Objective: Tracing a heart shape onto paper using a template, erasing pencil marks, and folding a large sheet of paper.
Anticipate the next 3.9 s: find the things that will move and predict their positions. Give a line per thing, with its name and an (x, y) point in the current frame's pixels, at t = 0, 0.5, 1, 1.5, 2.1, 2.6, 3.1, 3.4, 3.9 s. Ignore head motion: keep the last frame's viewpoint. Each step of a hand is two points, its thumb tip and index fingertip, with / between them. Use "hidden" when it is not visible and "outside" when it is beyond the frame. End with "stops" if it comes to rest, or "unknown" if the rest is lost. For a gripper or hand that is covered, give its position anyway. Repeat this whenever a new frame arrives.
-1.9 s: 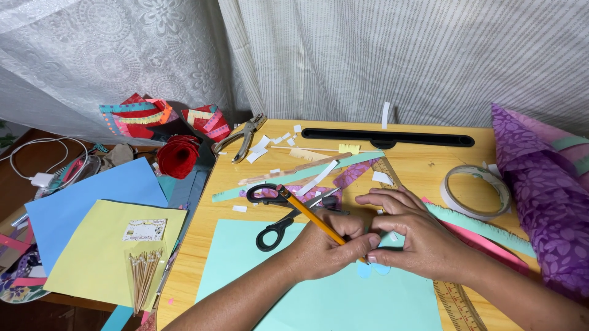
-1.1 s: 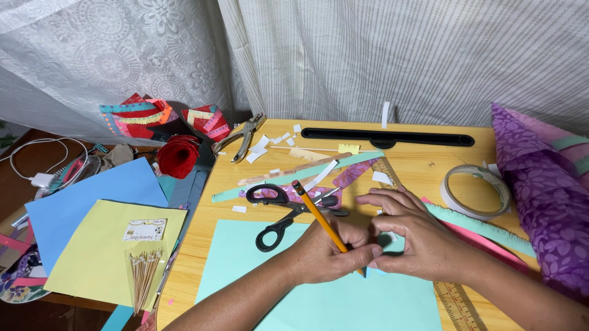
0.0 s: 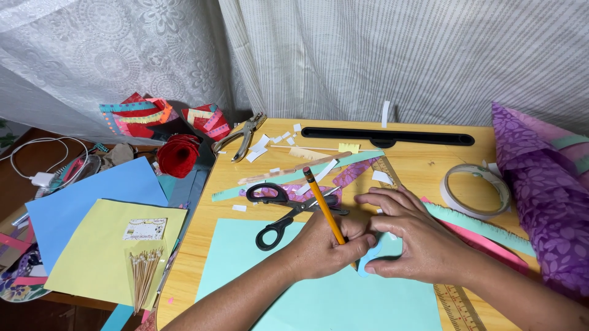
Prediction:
yellow pencil: (331, 219) (324, 217) (327, 223) (326, 220) (331, 223) (324, 202) (321, 235) (331, 254) (331, 254)
left hand: (374, 239)/(349, 253) (371, 229)/(369, 247) (374, 230)/(370, 247) (371, 233)/(354, 254) (369, 243)/(350, 260) (369, 221)/(349, 231) (339, 232)/(325, 223) (288, 180)/(287, 186) (296, 188)/(284, 193)
right hand: (366, 270)/(379, 251) (366, 271)/(381, 252) (367, 270)/(380, 251) (369, 271)/(373, 246) (366, 271)/(383, 250) (368, 270)/(377, 251) (372, 268)/(381, 250) (375, 256)/(384, 250) (384, 241)/(381, 247)

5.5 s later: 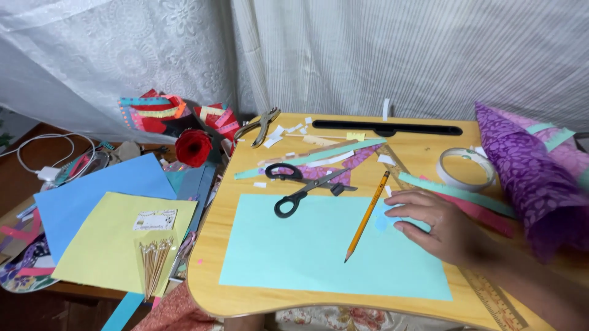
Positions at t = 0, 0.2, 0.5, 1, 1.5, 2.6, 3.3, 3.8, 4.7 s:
yellow pencil: (367, 216) (367, 216) (367, 216) (378, 220) (392, 226) stops
blue butterfly-shaped paper template: (386, 218) (386, 218) (386, 215) (394, 218) (422, 232) (430, 229) (417, 220) (337, 233) (337, 233)
lavender eraser: hidden hidden hidden (334, 313) (326, 243) (304, 215) (305, 215) (305, 203) (312, 219)
right hand: (399, 225)/(387, 218) (398, 226)/(386, 220) (396, 227)/(382, 225) (403, 237)/(392, 223) (433, 244)/(428, 230) (471, 226)/(484, 232) (410, 222)/(411, 219) (367, 227)/(354, 227) (370, 270)/(336, 238)

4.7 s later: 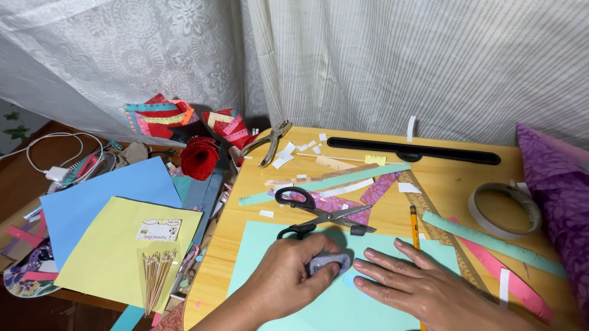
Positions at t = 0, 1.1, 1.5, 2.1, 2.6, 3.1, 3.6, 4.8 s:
blue butterfly-shaped paper template: (354, 273) (354, 273) (354, 273) (354, 273) (363, 283) stops
lavender eraser: (329, 265) (327, 269) (329, 264) (331, 276) (328, 255) (335, 268) (326, 272) (346, 265)
left hand: (332, 269)/(336, 260) (332, 274)/(339, 271) (339, 270)/(341, 267) (340, 278)/(342, 278) (335, 256)/(339, 247) (340, 270)/(346, 266) (329, 275)/(337, 275) (359, 264)/(363, 262)
right hand: (393, 322)/(356, 285) outside/(355, 287) outside/(355, 287) outside/(356, 286) (395, 327)/(371, 308) outside/(361, 310) (391, 324)/(362, 309) outside/(358, 310)

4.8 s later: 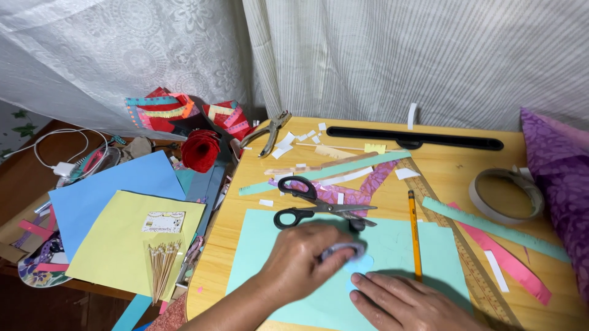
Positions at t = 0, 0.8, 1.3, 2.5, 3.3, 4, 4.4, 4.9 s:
blue butterfly-shaped paper template: (360, 268) (354, 272) (353, 272) (358, 282) (356, 280) (356, 279) (363, 281) (364, 281)
lavender eraser: (342, 250) (336, 250) (337, 254) (328, 238) (336, 250) (332, 239) (333, 238) (347, 269)
left hand: (355, 249)/(359, 247) (341, 256)/(336, 248) (342, 260)/(335, 250) (334, 236)/(328, 234) (348, 260)/(337, 248) (346, 245)/(332, 238) (339, 239)/(335, 234) (353, 274)/(349, 262)
right hand: (381, 320)/(356, 295) (373, 330)/(355, 293) (376, 327)/(356, 293) (380, 325)/(378, 310) (367, 330)/(352, 292) (375, 316)/(355, 298) outside/(363, 298) (368, 330)/(361, 297)

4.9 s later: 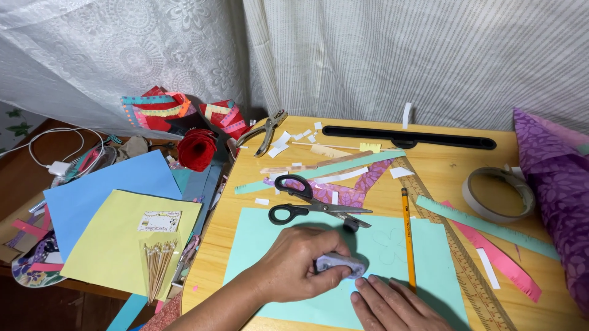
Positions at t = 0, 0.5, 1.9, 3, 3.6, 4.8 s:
lavender eraser: (341, 266) (339, 257) (337, 246) (345, 253) (346, 255) (354, 258)
left hand: (346, 270)/(343, 258) (349, 263)/(346, 250) (345, 251)/(344, 245) (352, 258)/(351, 248) (356, 263)/(353, 251) (360, 262)/(355, 250)
right hand: (362, 326)/(355, 294) (365, 330)/(354, 295) (371, 313)/(354, 283) (366, 318)/(355, 283) (358, 324)/(356, 299) (365, 315)/(359, 296)

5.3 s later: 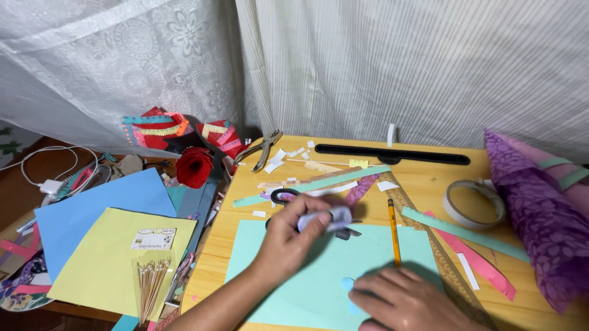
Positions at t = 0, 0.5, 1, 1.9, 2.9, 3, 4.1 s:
yellow pencil: (398, 257) (398, 257) (398, 257) (398, 257) (449, 253) stops
blue butterfly-shaped paper template: (352, 293) (359, 291) (361, 289) (410, 199) (414, 209) stops
lavender eraser: (326, 220) (360, 185) (362, 201) (356, 197) stops
black-handled scissors: (296, 213) (296, 213) (296, 213) (296, 213) (296, 213) (296, 213) (314, 222)
small black binder clip: (343, 234) (343, 234) (343, 234) (342, 234) (348, 189) (329, 173) (298, 172)
left hand: (327, 218)/(329, 215) (352, 189)/(352, 183) (346, 206)/(355, 198) (340, 243)/(346, 229) (345, 195)/(346, 186) (329, 181)/(329, 172) (320, 224)/(323, 216)
right hand: (357, 325)/(354, 298) (359, 305)/(356, 284) (357, 301)/(359, 285) (413, 217)/(381, 207) (427, 225)/(413, 215) (430, 221)/(417, 211) (403, 273)/(391, 227)

